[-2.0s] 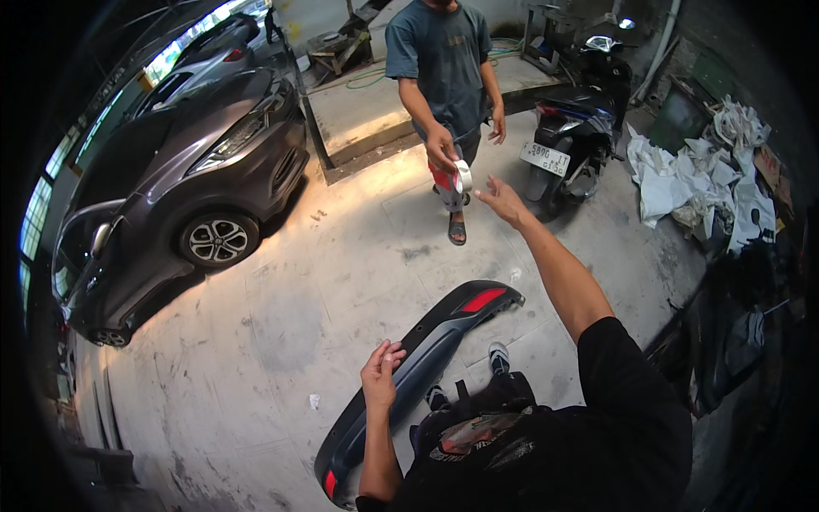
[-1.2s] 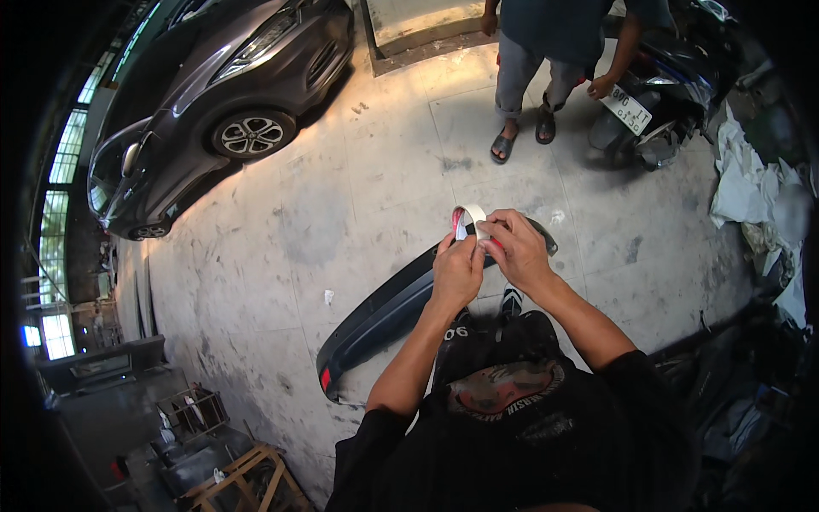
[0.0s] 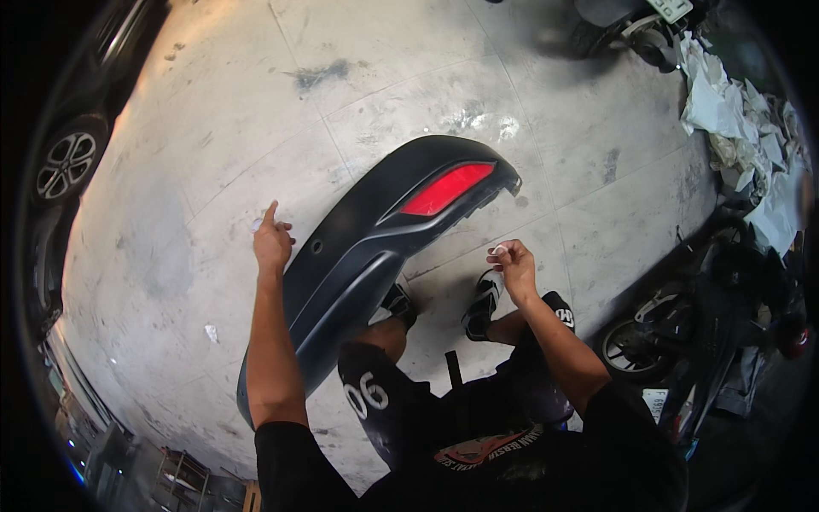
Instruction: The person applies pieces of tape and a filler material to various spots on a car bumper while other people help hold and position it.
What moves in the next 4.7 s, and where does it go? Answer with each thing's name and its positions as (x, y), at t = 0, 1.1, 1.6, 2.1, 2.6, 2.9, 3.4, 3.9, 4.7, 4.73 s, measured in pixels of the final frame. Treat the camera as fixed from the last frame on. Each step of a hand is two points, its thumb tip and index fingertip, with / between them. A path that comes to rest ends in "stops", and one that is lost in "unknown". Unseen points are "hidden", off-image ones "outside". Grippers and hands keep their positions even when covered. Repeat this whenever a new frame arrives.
black car bumper: (330, 279) (330, 274) (314, 281) (346, 306) (358, 319) (365, 300) (319, 302) (345, 296) stops
roll of masking tape: (262, 227) hidden hidden (265, 301) (277, 321) (316, 309) (298, 336) hidden hidden hidden
square piece of tape: (499, 251) (461, 193) (452, 210) (410, 186) (404, 217) (387, 225) (366, 236) (361, 230) (347, 228) (348, 230)
left hand: (280, 223)/(272, 203) (278, 239)/(272, 255) (283, 264)/(271, 277) (301, 285)/(282, 297) (314, 303)/(293, 315) (351, 296)/(333, 305) (329, 317)/(324, 312) (338, 320)/(335, 309) (340, 315)/(330, 293) (340, 315)/(330, 293)
right hand: (499, 248)/(496, 249) (443, 190)/(459, 184) (442, 213)/(451, 205) (411, 191)/(410, 182) (405, 220)/(402, 213) (390, 211)/(386, 197) (364, 247)/(362, 231) (362, 241)/(358, 227) (350, 225)/(351, 209) (352, 227)/(351, 208)

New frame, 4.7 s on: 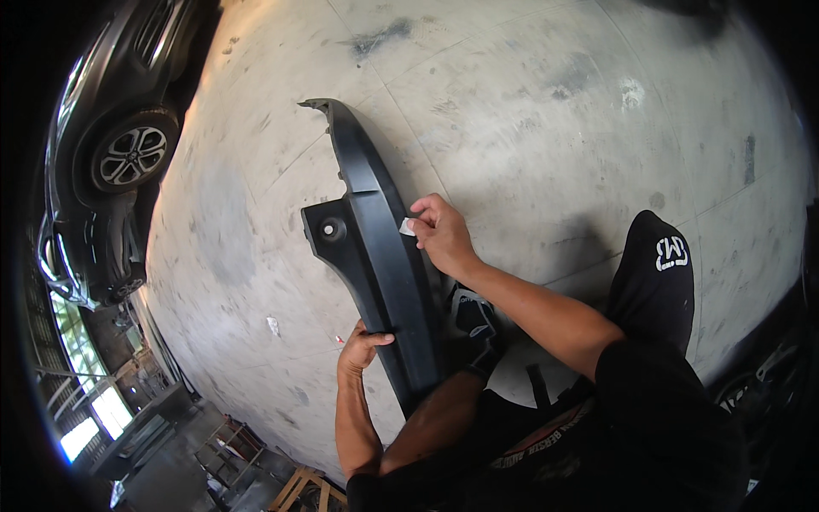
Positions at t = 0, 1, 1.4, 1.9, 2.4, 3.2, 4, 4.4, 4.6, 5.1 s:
black car bumper: (403, 314) (403, 317) (404, 315) (405, 312) (402, 313) (401, 315) (401, 315) (402, 314) (402, 311) (390, 329)
square piece of tape: (408, 227) (406, 237) (414, 239) (394, 195) (386, 187) hidden (410, 229) (403, 233) (365, 355) (365, 355)
left hand: (392, 338)/(388, 307) (394, 340)/(389, 310) (395, 338)/(389, 309) (396, 339)/(392, 312) (395, 338)/(390, 310) (394, 340)/(388, 311) (393, 340)/(388, 312) (394, 339)/(389, 312) (394, 337)/(389, 311) (381, 370)/(378, 344)
right hand: (413, 222)/(414, 196) (407, 230)/(413, 220) (420, 228)/(411, 214) (403, 193)/(403, 179) (391, 187)/(393, 175) (421, 213)/(391, 194) (417, 230)/(411, 209) (406, 233)/(415, 216) (412, 215)/(426, 202) (416, 204)/(402, 227)

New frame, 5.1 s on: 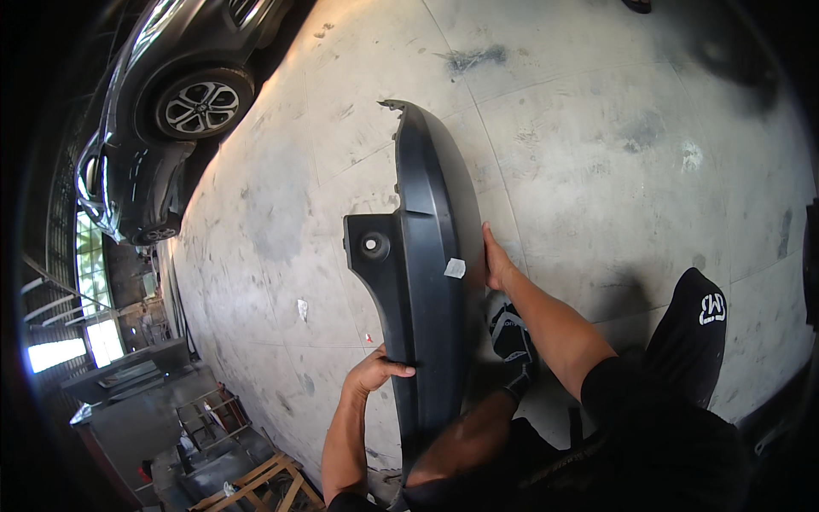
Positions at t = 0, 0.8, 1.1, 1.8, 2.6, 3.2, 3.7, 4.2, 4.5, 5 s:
black car bumper: (433, 333) (430, 375) (444, 374) (463, 361) (458, 345) (423, 370) (405, 383) (397, 388) (406, 386) (426, 378)
roll of masking tape: hidden (349, 376) (369, 379) hidden hidden hidden (373, 378) (374, 375) hidden hidden
left hand: (416, 369)/(417, 345) (376, 385)/(373, 380) (396, 381)/(385, 376) (386, 377)/(387, 374) (388, 381)/(390, 379) (396, 379)/(393, 375) (400, 378)/(394, 375) (401, 377)/(392, 376) (398, 377)/(394, 372) (393, 374)/(394, 371)
right hand: (486, 220)/(464, 239) (504, 317)/(504, 316) (507, 322)/(501, 314) (460, 262)/(480, 212) (480, 207)/(488, 177) (460, 258)/(447, 219) (464, 226)/(449, 198) (458, 261)/(437, 241) (428, 293)/(421, 275) (483, 206)/(479, 175)

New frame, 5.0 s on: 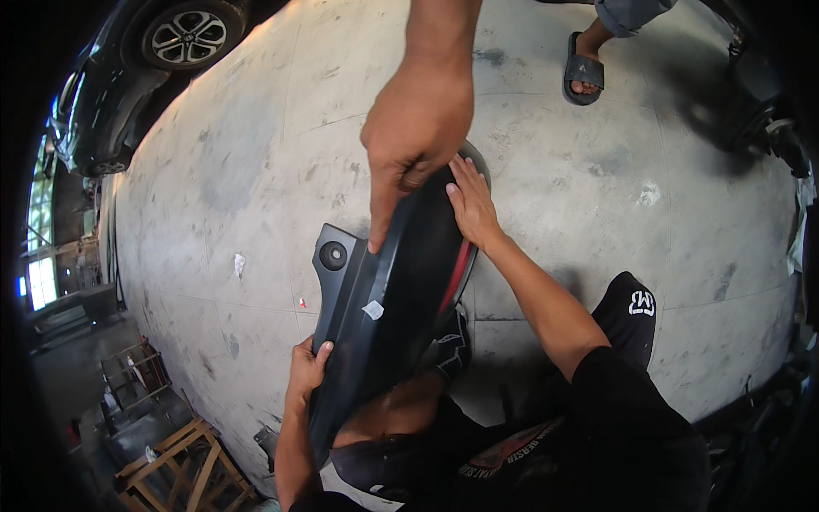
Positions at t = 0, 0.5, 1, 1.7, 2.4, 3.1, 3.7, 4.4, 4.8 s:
black car bumper: (377, 339) (358, 356) (344, 368) (336, 373) (350, 368) stops
roll of masking tape: hidden hidden hidden hidden hidden (293, 322) (418, 321) (400, 393) (266, 382)
square piece of tape: (372, 310) (372, 310) (372, 310) (371, 315) (386, 312) (399, 307) (430, 312) (386, 384) hidden
left hand: (331, 341)/(330, 339) (333, 340)/(331, 339) (336, 340)/(330, 341) (337, 340)/(332, 341) (337, 341)/(329, 340) (334, 318)/(324, 306) (435, 316)/(436, 320) (381, 370)/(400, 377) (267, 378)/(270, 376)
right hand: (447, 190)/(449, 163) (422, 279)/(395, 260) (427, 278)/(395, 268) (387, 305)/(375, 298) (397, 301)/(390, 293) (410, 301)/(410, 298) (435, 308)/(430, 301) (408, 375)/(403, 378) (442, 315)/(435, 300)

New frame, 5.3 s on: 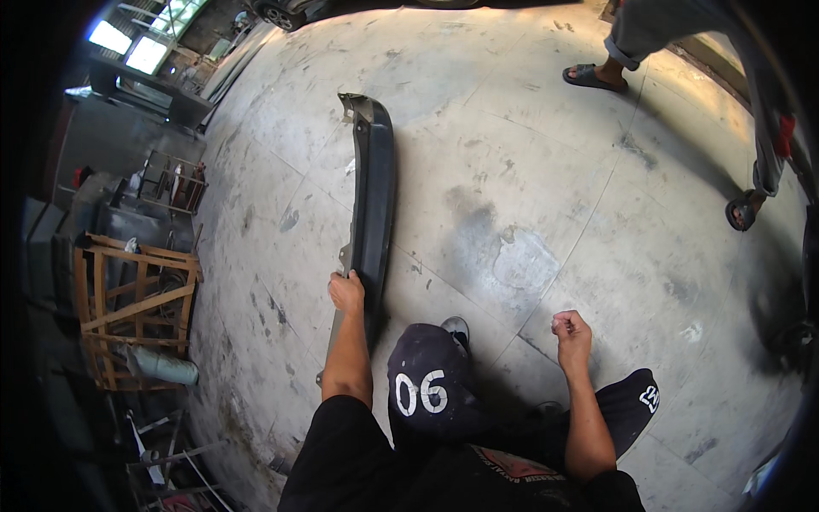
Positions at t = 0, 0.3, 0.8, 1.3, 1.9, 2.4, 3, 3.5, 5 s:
black car bumper: (370, 256) (375, 257) (385, 267) (382, 262) (352, 263) (386, 207) (319, 127) (355, 184) (511, 164)
roll of masking tape: (357, 267) (365, 276) (407, 298) (359, 315) (287, 339) (337, 291) (269, 260) (269, 245) (393, 160)
square piece of tape: hidden hidden hidden hidden (288, 327) (338, 281) (271, 249) (273, 229) hidden
narrow strip of tape: (558, 328) (543, 329) (543, 332) (551, 334) (554, 295) (556, 260) hidden hidden hidden
left hand: (353, 272)/(342, 275) (379, 279)/(363, 279) (421, 306)/(405, 299) (421, 320)/(407, 308) (305, 350)/(296, 334) (346, 303)/(339, 287) (279, 276)/(275, 255) (280, 255)/(275, 233) (398, 171)/(397, 158)
right hand: (556, 321)/(556, 320) (541, 326)/(541, 325) (541, 328)/(540, 327) (550, 331)/(549, 330) (556, 311)/(553, 309) (556, 258)/(555, 256) (348, 81)/(346, 76) (405, 52)/(401, 45) (560, 148)/(561, 141)

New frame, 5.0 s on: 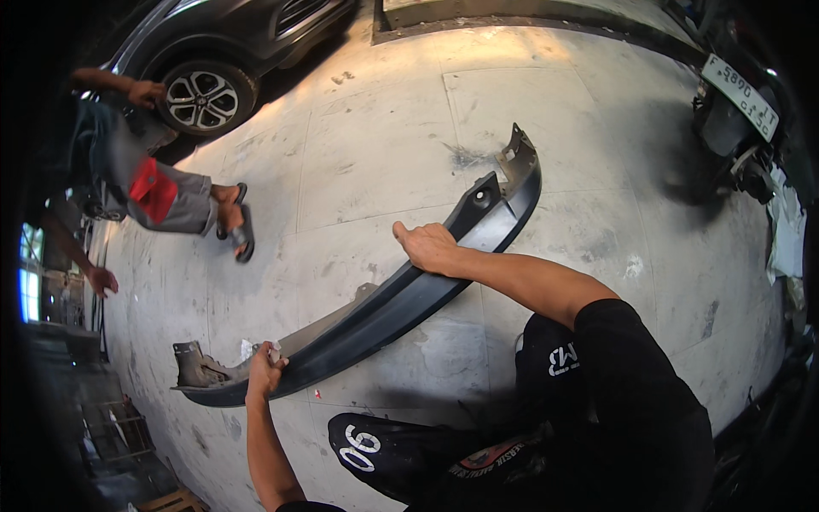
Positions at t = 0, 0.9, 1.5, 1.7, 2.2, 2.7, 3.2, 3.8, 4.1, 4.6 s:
black car bumper: (377, 314) (380, 277) (371, 268) (369, 269) (373, 267) (382, 274) (387, 277) (386, 279) (428, 278) (428, 278)
roll of masking tape: (273, 355) (244, 329) (239, 314) (238, 318) (250, 325) (253, 320) (252, 321) (251, 319) (389, 312) (487, 301)
square piece of tape: hidden hidden hidden hidden hidden hidden hidden hidden (388, 300) (496, 285)
narrow strip of tape: hidden (509, 255) hidden hidden hidden (495, 257) (487, 251) (489, 251) (501, 251) (501, 251)
left hand: (285, 362)/(275, 350) (255, 335)/(247, 326) (248, 324)/(241, 319) (246, 325)/(239, 320) (257, 325)/(250, 321) (262, 326)/(254, 322) (263, 325)/(256, 320) (260, 319)/(250, 314) (384, 305)/(392, 306) (496, 299)/(497, 289)
right hand: (411, 243)/(407, 233) (507, 250)/(507, 249) (491, 264)/(496, 268) (493, 262)/(499, 265) (483, 279)/(487, 281) (489, 254)/(489, 251) (483, 253)/(483, 250) (487, 246)/(496, 232) (492, 287)/(488, 279) (502, 285)/(496, 275)

